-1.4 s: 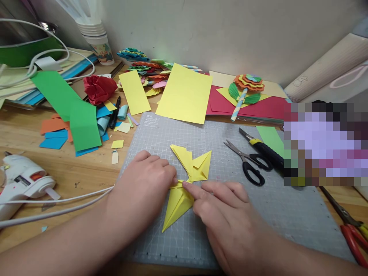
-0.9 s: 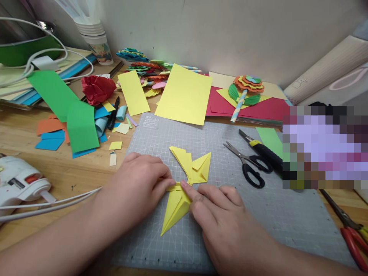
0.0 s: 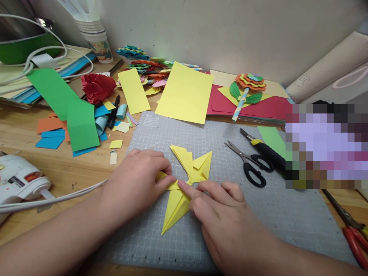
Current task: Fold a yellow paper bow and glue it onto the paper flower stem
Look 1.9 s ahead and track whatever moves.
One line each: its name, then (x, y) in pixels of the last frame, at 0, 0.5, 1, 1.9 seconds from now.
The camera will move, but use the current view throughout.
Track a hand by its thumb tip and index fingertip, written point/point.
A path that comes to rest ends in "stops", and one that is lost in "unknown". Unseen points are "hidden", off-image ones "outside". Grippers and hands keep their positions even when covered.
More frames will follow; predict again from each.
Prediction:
left hand: (172, 175)/(168, 179) (170, 175)/(164, 178) (174, 172)/(171, 175) (149, 172)/(154, 173)

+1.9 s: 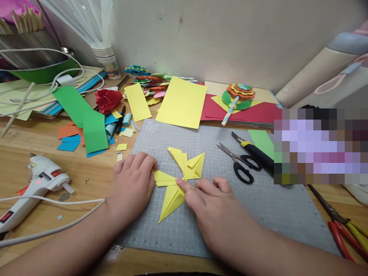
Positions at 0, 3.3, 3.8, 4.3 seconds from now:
yellow folded paper bow: (183, 179) (183, 171) stops
small yellow paper strip: (122, 147) (122, 147) (116, 148) (210, 262)
left hand: (150, 170)/(153, 171) (159, 169)/(154, 167) (119, 143)/(118, 147) (200, 257)/(200, 262)

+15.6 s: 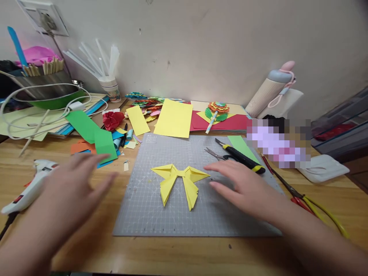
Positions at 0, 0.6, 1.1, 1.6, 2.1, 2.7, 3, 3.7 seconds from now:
right hand: (212, 184)/(203, 171) (189, 182)/(184, 171) (188, 182)/(178, 173) (188, 182)/(178, 172) (188, 181)/(177, 174) (197, 177)/(187, 165) (192, 184)/(181, 175) (186, 190)/(178, 182)

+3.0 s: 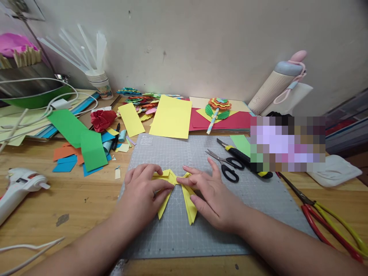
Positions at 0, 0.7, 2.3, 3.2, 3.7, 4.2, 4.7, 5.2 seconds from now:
right hand: (192, 196)/(179, 184) (185, 202)/(177, 193) (189, 194)/(179, 185) unknown

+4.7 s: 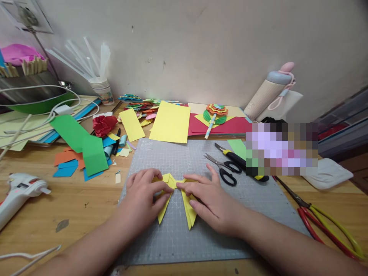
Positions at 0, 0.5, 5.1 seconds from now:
right hand: (191, 202)/(183, 200) (187, 197)/(180, 197) (221, 193)/(208, 174)

